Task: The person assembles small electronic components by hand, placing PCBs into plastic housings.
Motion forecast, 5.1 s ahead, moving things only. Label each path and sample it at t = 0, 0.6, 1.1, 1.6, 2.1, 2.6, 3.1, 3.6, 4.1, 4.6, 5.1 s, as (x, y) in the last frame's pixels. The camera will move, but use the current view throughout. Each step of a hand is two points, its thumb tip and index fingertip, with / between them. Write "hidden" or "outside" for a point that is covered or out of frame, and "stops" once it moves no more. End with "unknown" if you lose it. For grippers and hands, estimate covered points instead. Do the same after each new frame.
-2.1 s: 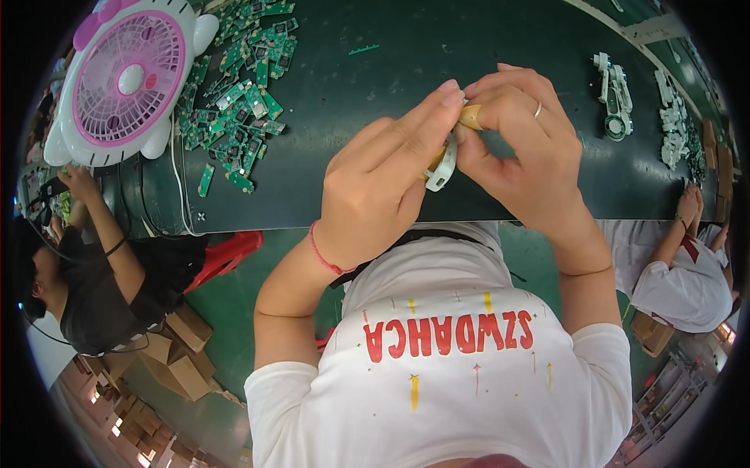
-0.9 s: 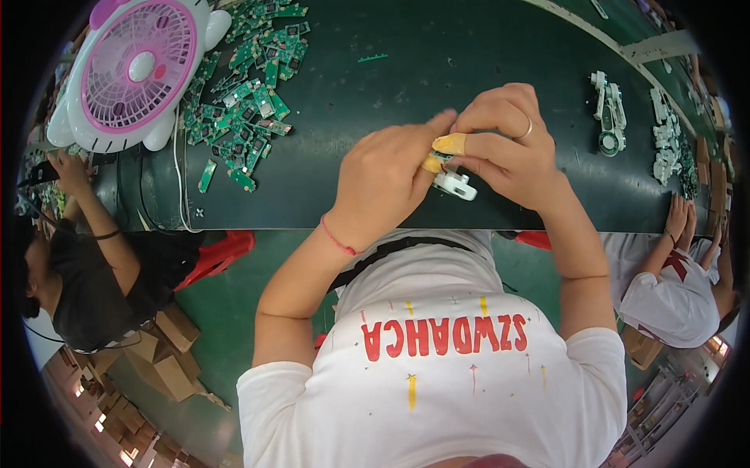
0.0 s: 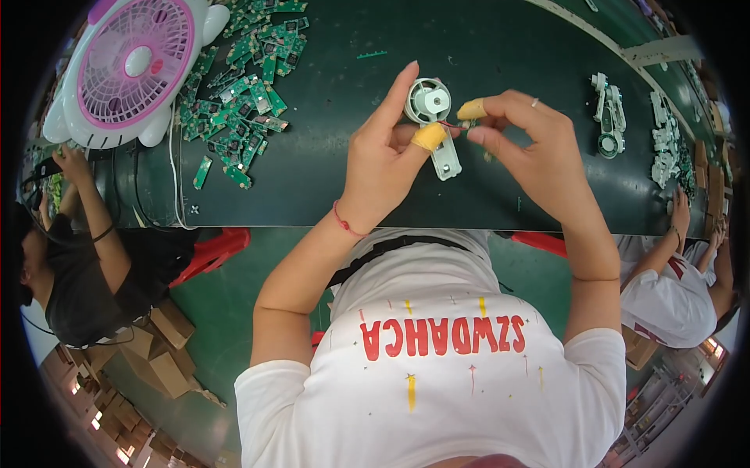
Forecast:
white plastic fan housing: (436, 129) (441, 120) (443, 115) (455, 73) outside outside hidden hidden hidden hidden hidden
small green circuit board: (468, 125) (447, 147) (446, 151) (443, 159) hidden hidden hidden hidden hidden hidden hidden
white plastic fan housing: (600, 98) (600, 98) (600, 98) (600, 98) (568, 105) (523, 116) (466, 133) (424, 176) (413, 167) (433, 165) (449, 187)
small green circuit board: hidden hidden hidden hidden hidden hidden hidden hidden hidden (287, 68) (424, 134)
left hand: (440, 133)/(417, 69) (432, 115)/(418, 51) (433, 113)/(429, 62) (448, 104)/(415, 42) (461, 125)/(441, 56) (472, 137)/(484, 94) (449, 147)/(457, 130) (418, 150)/(422, 138) (239, 109)/(264, 82) (276, 85)/(286, 68) (410, 143)/(437, 112)
right hand: (484, 135)/(476, 109) (452, 139)/(459, 114) (449, 145)/(460, 120) (436, 130)/(433, 131) outside (579, 48)/(594, 44) (453, 92)/(451, 85) (433, 153)/(424, 130) (422, 153)/(414, 147) (421, 149)/(417, 149) (447, 143)/(436, 152)

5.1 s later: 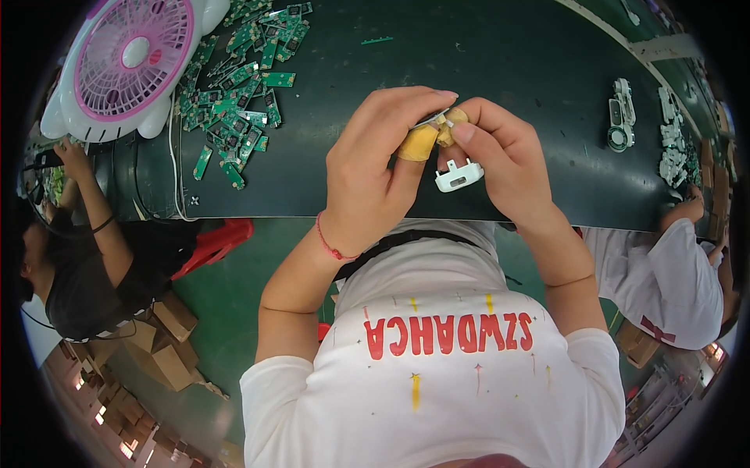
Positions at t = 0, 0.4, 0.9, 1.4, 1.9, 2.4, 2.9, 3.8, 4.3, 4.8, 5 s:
white plastic fan housing: (458, 173) (469, 174) (484, 185) (455, 154) (446, 135) (439, 128) (430, 104) (427, 89) (446, 24) outside hidden
small green circuit board: (431, 119) (446, 119) (456, 138) (450, 97) (453, 88) (460, 88) (454, 126) (439, 111) (457, 41) hidden hidden
left hand: (416, 129)/(445, 96) (417, 133)/(458, 94) (424, 149)/(468, 108) (429, 133)/(440, 111) (442, 119)/(431, 70) (440, 123)/(418, 56) (422, 104)/(407, 37) (416, 85)/(405, 38) (432, 76)/(367, 27) (453, 108)/(433, 50) (463, 114)/(456, 57)
right hand: (455, 129)/(444, 138) (458, 126)/(446, 147) (465, 133)/(451, 150) (464, 128)/(463, 125) (469, 118)/(460, 100) (472, 118)/(461, 86) (458, 120)/(451, 93) (435, 111)/(456, 79) (449, 28)/(448, 50) outside (618, 49)/(618, 45)

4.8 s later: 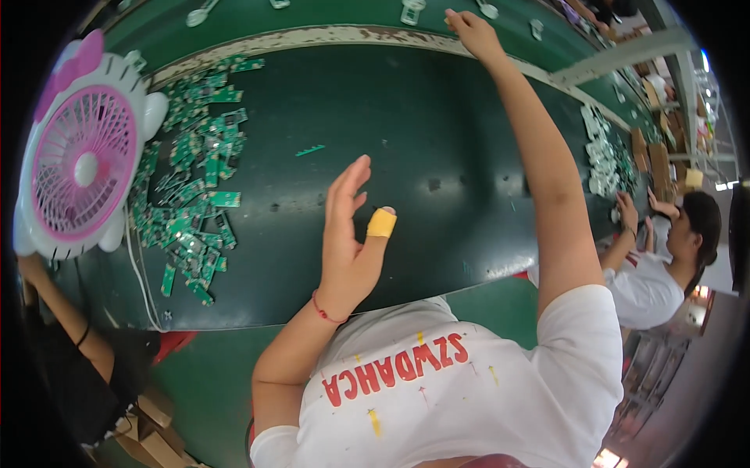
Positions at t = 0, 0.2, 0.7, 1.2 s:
white plastic fan housing: hidden hidden (461, 96) (378, 233)
white plastic fan housing: hidden (550, 150) (470, 146) (430, 153)
left hand: (391, 213)/(369, 160) (400, 220)/(391, 167) (413, 227)/(426, 200) (383, 250)/(387, 247)
right hand: (456, 15)/(458, 24) (545, 95)/(544, 88) (463, 102)/(461, 81) (379, 218)/(354, 199)

